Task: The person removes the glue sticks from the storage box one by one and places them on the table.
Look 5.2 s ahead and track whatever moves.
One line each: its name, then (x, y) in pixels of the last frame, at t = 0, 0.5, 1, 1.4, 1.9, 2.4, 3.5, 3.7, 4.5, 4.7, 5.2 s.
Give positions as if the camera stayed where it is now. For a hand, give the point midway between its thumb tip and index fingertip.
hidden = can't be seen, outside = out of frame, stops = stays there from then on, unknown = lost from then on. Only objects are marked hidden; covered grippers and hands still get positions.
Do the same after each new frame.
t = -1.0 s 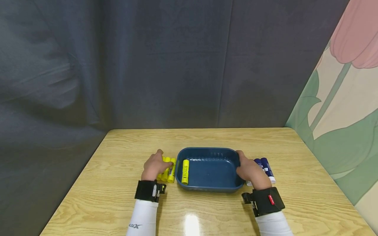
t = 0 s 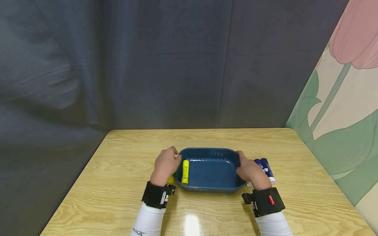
yellow glue stick: (185, 171) (185, 171) (189, 171) (192, 171) (193, 172) (195, 172) (197, 173) stops
left hand: (183, 155) (193, 164) (195, 168) (195, 170) (198, 167) (201, 165) (202, 166) stops

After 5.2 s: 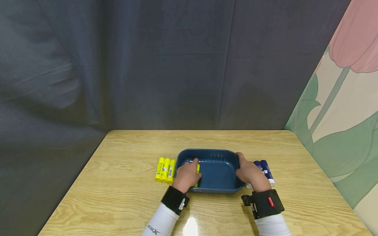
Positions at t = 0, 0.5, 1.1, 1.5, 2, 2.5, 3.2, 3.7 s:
yellow glue stick: (197, 175) (197, 175) (196, 173) (195, 172) (194, 171) (193, 170) (187, 168) (180, 164)
left hand: (204, 168) (204, 167) (203, 165) (203, 164) (202, 163) (201, 162) (196, 159) (189, 156)

